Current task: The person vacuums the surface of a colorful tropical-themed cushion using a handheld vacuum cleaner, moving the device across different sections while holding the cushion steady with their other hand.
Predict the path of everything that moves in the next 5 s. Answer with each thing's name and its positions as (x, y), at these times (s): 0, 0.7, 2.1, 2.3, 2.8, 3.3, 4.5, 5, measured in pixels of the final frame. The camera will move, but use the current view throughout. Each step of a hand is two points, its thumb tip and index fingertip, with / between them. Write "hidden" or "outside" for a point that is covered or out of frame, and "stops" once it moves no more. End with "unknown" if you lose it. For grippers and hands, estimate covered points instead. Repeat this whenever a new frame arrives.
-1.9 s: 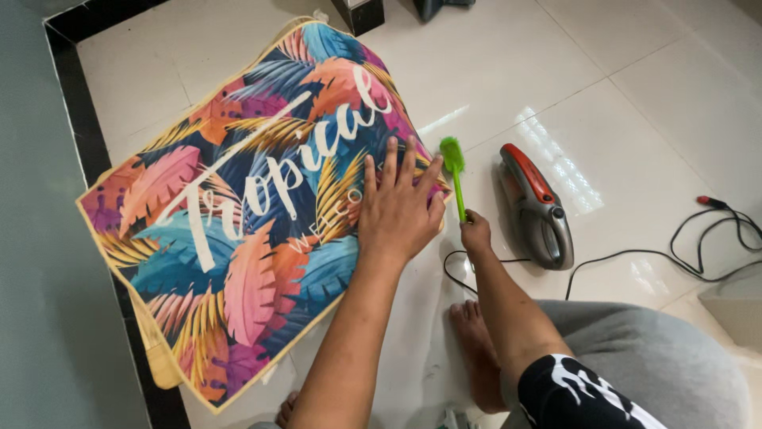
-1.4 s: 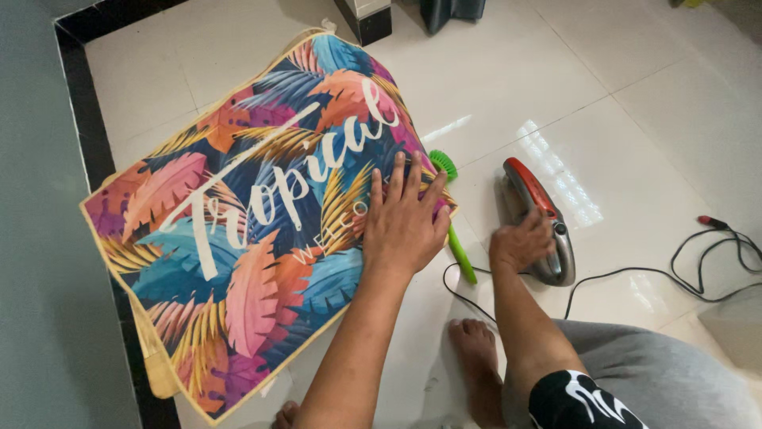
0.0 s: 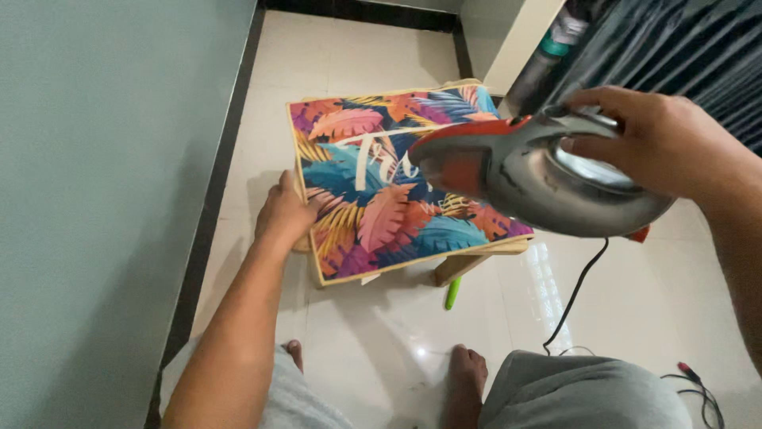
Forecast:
tropical print mat: (399, 179) (391, 164) (402, 192) (400, 190) (396, 188) (413, 183) (404, 181) (411, 172)
gray and red handheld vacuum: (542, 173) (421, 230) (437, 174) (442, 188) (415, 170) (365, 125) (411, 151) (416, 131)
left hand: (324, 198)/(290, 177) (335, 232)/(303, 187) (403, 214)/(368, 142) (355, 213)/(323, 174) (346, 211)/(321, 176) (339, 206)/(314, 176) (355, 207)/(342, 180) (356, 204)/(341, 175)
right hand: (577, 144)/(588, 103) (504, 245)/(479, 166) (475, 175)/(489, 130) (493, 187)/(507, 138) (467, 163)/(478, 119) (398, 118)/(407, 75) (455, 150)/(473, 114) (445, 131)/(461, 93)

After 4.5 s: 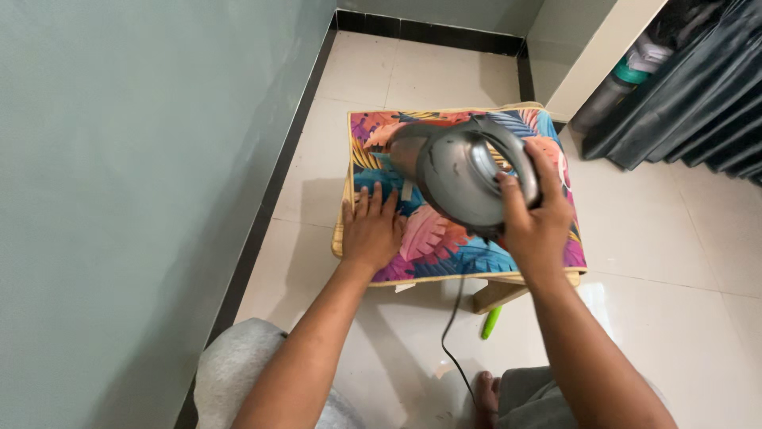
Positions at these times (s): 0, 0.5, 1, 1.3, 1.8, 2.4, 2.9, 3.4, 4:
tropical print mat: (452, 200) (460, 192) (447, 186) (458, 190) (453, 183) (455, 189) (439, 186) (452, 190) (447, 186)
gray and red handheld vacuum: (464, 173) (469, 156) (503, 189) (469, 156) (515, 219) (471, 171) (484, 187) (477, 170) (522, 214)
right hand: (508, 177)/(530, 145) (500, 158)/(521, 123) (547, 190)/(564, 151) (500, 163)/(516, 125) (564, 236)/(578, 192) (506, 192)/(521, 155) (527, 193)/(549, 154) (516, 183)/(531, 145) (576, 230)/(592, 189)

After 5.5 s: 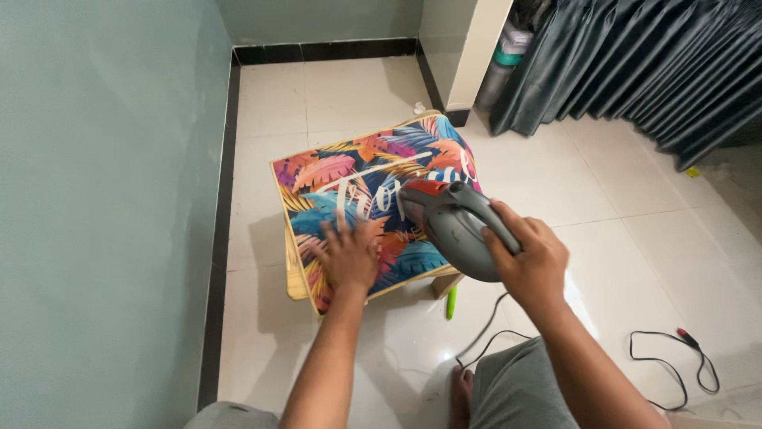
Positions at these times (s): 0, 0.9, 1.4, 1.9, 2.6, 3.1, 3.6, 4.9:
gray and red handheld vacuum: (461, 229) (483, 243) (425, 166) (488, 240) (417, 174) (449, 225) (487, 260) (448, 272)
left hand: (374, 239)/(357, 211) (375, 246)/(356, 217) (379, 249)/(357, 217) (382, 242)/(353, 210) (386, 246)/(359, 214) (392, 245)/(359, 212) (391, 246)/(358, 212) (351, 259)/(322, 229)
right hand: (487, 230)/(496, 200) (514, 249)/(515, 205) (445, 168)/(451, 129) (509, 233)/(507, 191) (441, 167)/(445, 135) (470, 219)/(468, 177) (517, 252)/(513, 211) (468, 261)/(463, 220)

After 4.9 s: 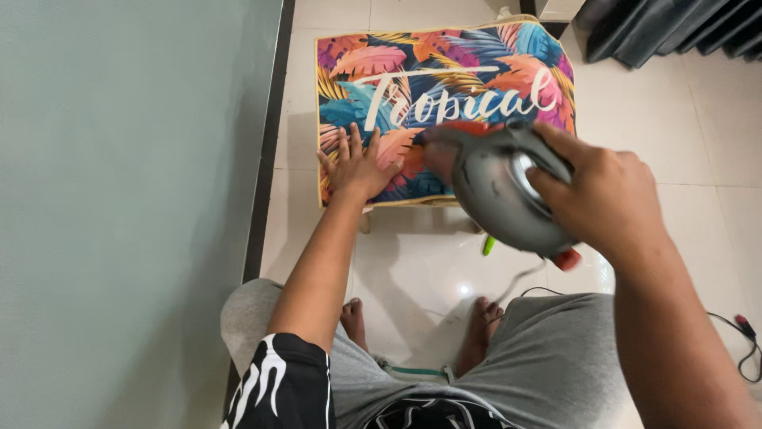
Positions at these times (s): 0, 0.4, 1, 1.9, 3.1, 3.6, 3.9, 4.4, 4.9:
gray and red handheld vacuum: (506, 185) (445, 106) (501, 194) (380, 124) (338, 138) (328, 142) (333, 72) (289, 140) (355, 143)
left hand: (399, 166)/(374, 131) (411, 182)/(373, 132) (411, 183)/(374, 128) (397, 137)/(368, 79) (317, 130)/(308, 70) (297, 119)/(298, 70) (312, 46)/(304, 21) (279, 120)/(267, 75) (337, 120)/(334, 73)
right hand: (534, 175)/(540, 128) (476, 110)/(490, 66) (529, 180)/(533, 133) (419, 107)/(391, 107) (432, 159)/(441, 126) stops

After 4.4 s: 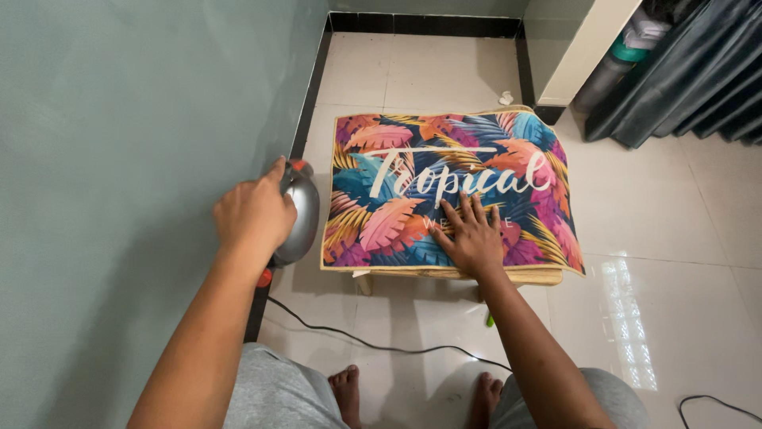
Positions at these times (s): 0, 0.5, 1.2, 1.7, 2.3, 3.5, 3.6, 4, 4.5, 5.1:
gray and red handheld vacuum: (294, 217) (354, 225) (372, 204) (353, 248) (375, 182) (417, 223) (417, 246) (430, 195) (433, 196) (437, 215)
left hand: (286, 200)/(279, 160) (338, 204)/(337, 163) (365, 198)/(375, 148) (328, 237)/(344, 178) (362, 172)/(372, 124) (407, 221)/(419, 161) (409, 251)/(425, 187) (410, 185)/(422, 137) (418, 191)/(427, 141) (422, 215)/(432, 162)
right hand: (432, 230)/(445, 200) (433, 230)/(445, 201) (433, 230)/(445, 201) (432, 231)/(445, 202) (432, 231)/(444, 202) (438, 225)/(447, 202) (440, 225)/(447, 203) (442, 227)/(450, 204) (454, 214)/(483, 194) (468, 227)/(477, 201)

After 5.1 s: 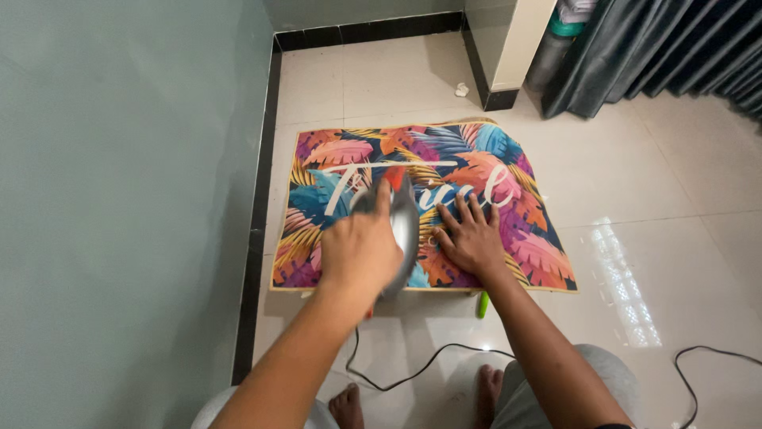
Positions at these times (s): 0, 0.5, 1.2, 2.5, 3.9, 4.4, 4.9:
tropical print mat: (417, 205) (418, 209) (421, 208) (410, 203) (385, 193) (382, 195) (371, 194)
gray and red handheld vacuum: (395, 232) (400, 199) (409, 222) (477, 202) (489, 241) (442, 196) (425, 207)
left hand: (380, 235)/(381, 181) (392, 204)/(393, 154) (393, 220)/(398, 164) (390, 252)/(377, 215) (402, 219)/(365, 192) (385, 211)/(361, 192) (375, 206)/(353, 192)
right hand: (436, 233)/(441, 206) (436, 230)/(443, 204) (435, 230)/(442, 203) (499, 214)/(527, 172) (520, 238)/(532, 196) (473, 204)/(484, 169) (456, 211)/(463, 175)

